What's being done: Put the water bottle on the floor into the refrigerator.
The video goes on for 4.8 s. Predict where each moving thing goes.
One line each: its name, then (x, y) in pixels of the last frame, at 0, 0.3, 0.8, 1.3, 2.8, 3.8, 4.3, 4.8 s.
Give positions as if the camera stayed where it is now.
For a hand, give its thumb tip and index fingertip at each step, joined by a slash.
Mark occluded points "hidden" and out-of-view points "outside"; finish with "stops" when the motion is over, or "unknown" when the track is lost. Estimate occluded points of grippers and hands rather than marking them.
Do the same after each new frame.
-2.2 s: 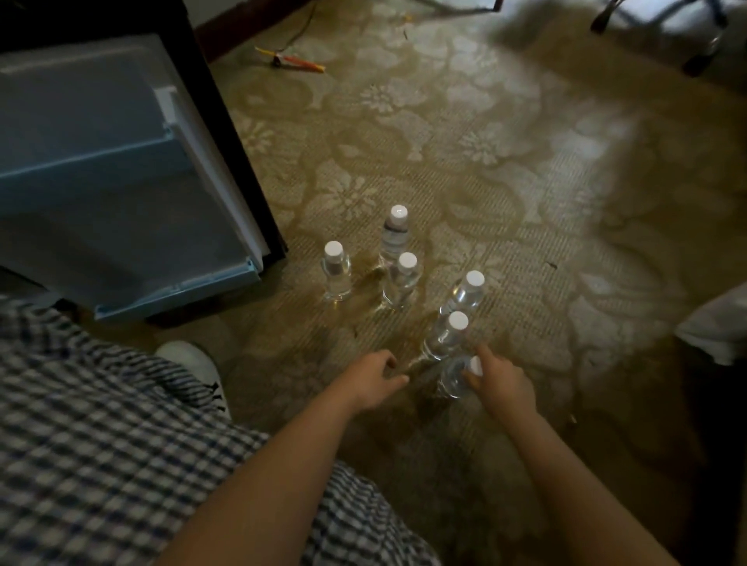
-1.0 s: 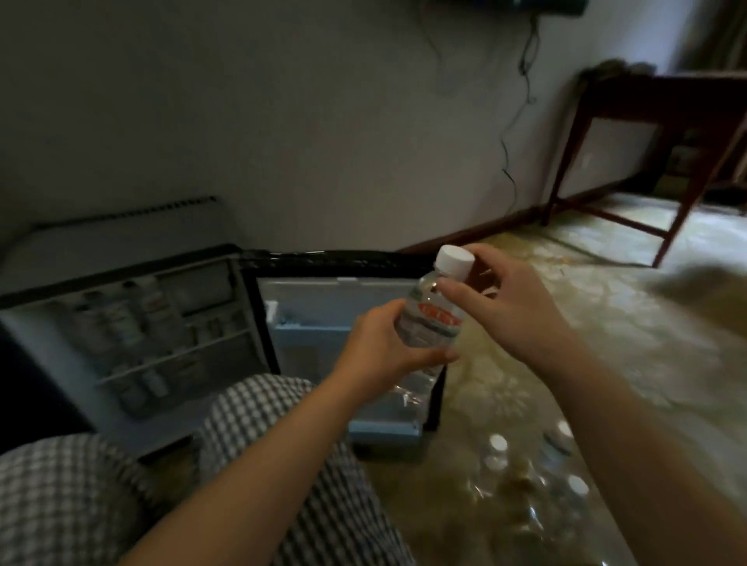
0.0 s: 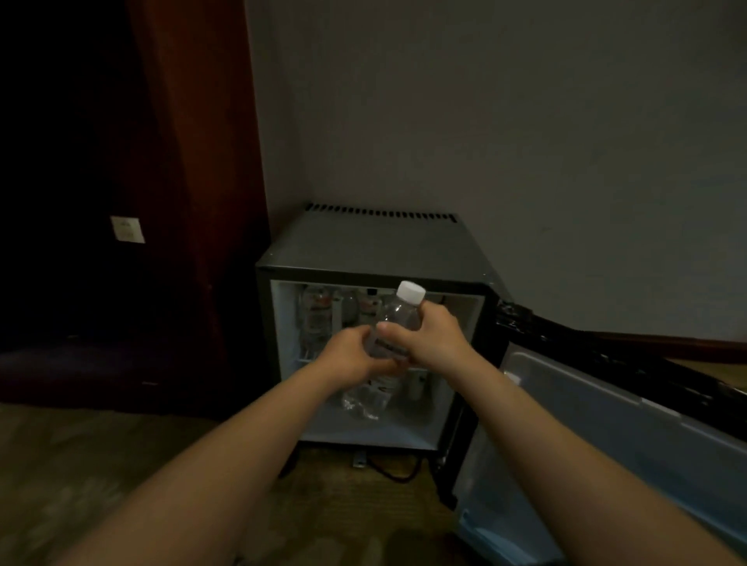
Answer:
clear water bottle with white cap: (386, 348) (375, 345) (398, 331) (400, 331) (403, 319) stops
left hand: (402, 367)/(391, 342) (380, 358)/(377, 342) (387, 348)/(392, 339) (400, 339)/(400, 336) (489, 418)/(470, 411) outside outside outside
right hand: (376, 324)/(387, 314) (363, 332)/(374, 315) (389, 327)/(397, 314) (390, 314)/(398, 311) (516, 390)/(512, 393) outside outside outside

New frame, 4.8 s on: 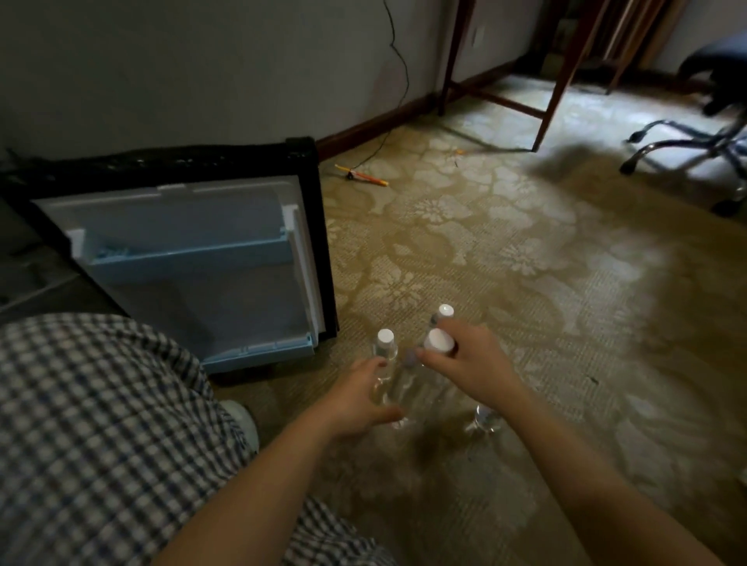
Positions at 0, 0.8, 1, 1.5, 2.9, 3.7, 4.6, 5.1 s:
clear water bottle with white cap: (418, 380) outside outside outside (26, 248) (22, 231) stops
left hand: (408, 407)/(398, 354) (37, 184)/(2, 153) outside outside (7, 259)/(13, 257) outside/(7, 311) (256, 278)/(254, 282) (387, 362)/(383, 361)
right hand: (416, 350)/(435, 354) outside outside outside outside/(2, 220) outside (284, 262)/(276, 248) (434, 362)/(432, 340)

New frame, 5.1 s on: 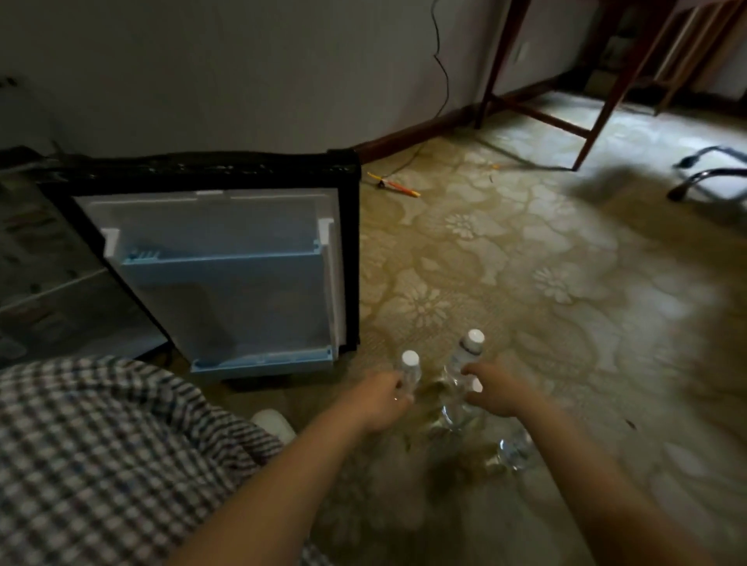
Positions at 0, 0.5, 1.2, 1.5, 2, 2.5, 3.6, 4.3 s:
clear water bottle with white cap: (459, 405) (458, 406) (370, 349) (238, 269) (119, 280) (165, 323) (209, 335) (209, 335)
left hand: (415, 394)/(410, 390) (405, 426)/(401, 430) (394, 376)/(381, 319) (280, 290)/(274, 251) (162, 284)/(155, 248) (173, 327)/(176, 317) (143, 321)/(153, 323) (291, 302)/(298, 299)
right hand: (464, 395)/(462, 369) (456, 402)/(464, 381) (368, 318)/(372, 321) (225, 219)/(240, 222) (86, 233)/(124, 229) (158, 311)/(159, 292) (193, 333)/(188, 305) (358, 317)/(354, 309)

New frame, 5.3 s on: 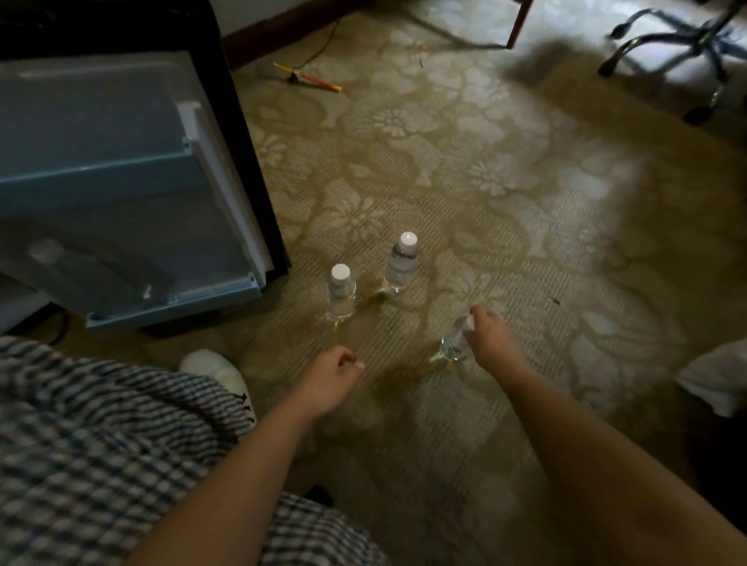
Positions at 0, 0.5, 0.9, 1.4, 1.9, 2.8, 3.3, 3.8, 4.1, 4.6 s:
clear water bottle with white cap: (459, 338) (411, 357) (304, 315) (34, 270) outside (67, 270) (84, 273) (97, 279) (122, 274) (122, 274)
left hand: (363, 359)/(360, 353) (372, 378)/(357, 346) (362, 339)/(318, 272) (187, 250)/(141, 185) outside (63, 304)/(82, 273) (70, 306)/(76, 253) (64, 293)/(86, 255) (52, 262)/(67, 248) (137, 248)/(155, 239)
right hand: (468, 327)/(474, 315) (418, 317)/(441, 323) (292, 255)/(348, 262) (17, 170)/(94, 151) outside (37, 251)/(66, 230) (57, 255)/(76, 237) (87, 266)/(98, 255) (118, 273)/(120, 259) (250, 263)/(243, 250)

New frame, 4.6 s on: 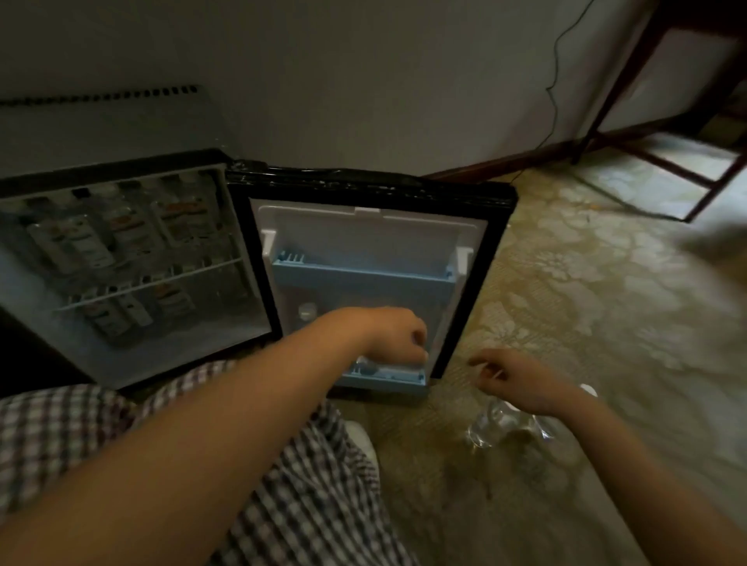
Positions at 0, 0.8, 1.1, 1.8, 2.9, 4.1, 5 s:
clear water bottle with white cap: (493, 422) (493, 422) (498, 423) (525, 443) (369, 304) (374, 351) (376, 344)
left hand: (429, 352)/(424, 342) (506, 446)/(492, 434) (504, 454)/(483, 432) (537, 479)/(503, 413) (391, 311)/(375, 280) (365, 342)/(369, 336) (478, 396)/(466, 393)
right hand: (476, 381)/(464, 364) (521, 425)/(521, 387) (509, 421)/(506, 396) (529, 409)/(547, 416) (353, 265)/(381, 265) (368, 330)/(376, 327) (543, 385)/(538, 375)

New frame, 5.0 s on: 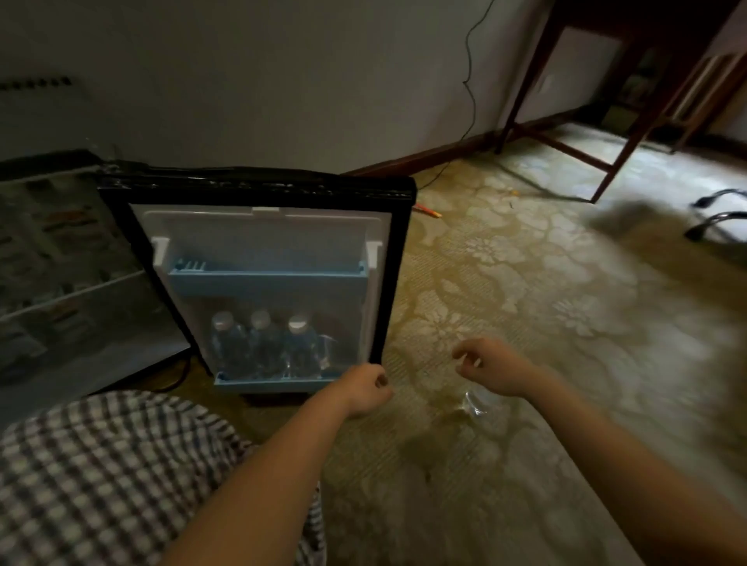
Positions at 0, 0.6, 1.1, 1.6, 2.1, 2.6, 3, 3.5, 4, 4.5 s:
clear water bottle with white cap: (480, 397) (480, 397) (489, 394) (475, 366) (380, 314) (328, 331) (325, 344) (325, 348) (327, 342) (306, 360)
left hand: (395, 386)/(387, 384) (481, 395)/(461, 388) (473, 409)/(453, 391) (501, 396)/(470, 345) (406, 327)/(384, 296) (353, 340)/(331, 311) (319, 351)/(320, 342) (316, 351)/(322, 338) (311, 350)/(315, 350) (265, 315)/(267, 331)
right hand: (456, 367)/(453, 358) (508, 385)/(505, 351) (492, 380)/(498, 368) (469, 333)/(489, 336) (374, 287)/(389, 282) (321, 307)/(333, 299) (320, 328)/(331, 322) (322, 338)/(330, 329) (327, 327)/(338, 318) (296, 311)/(293, 307)

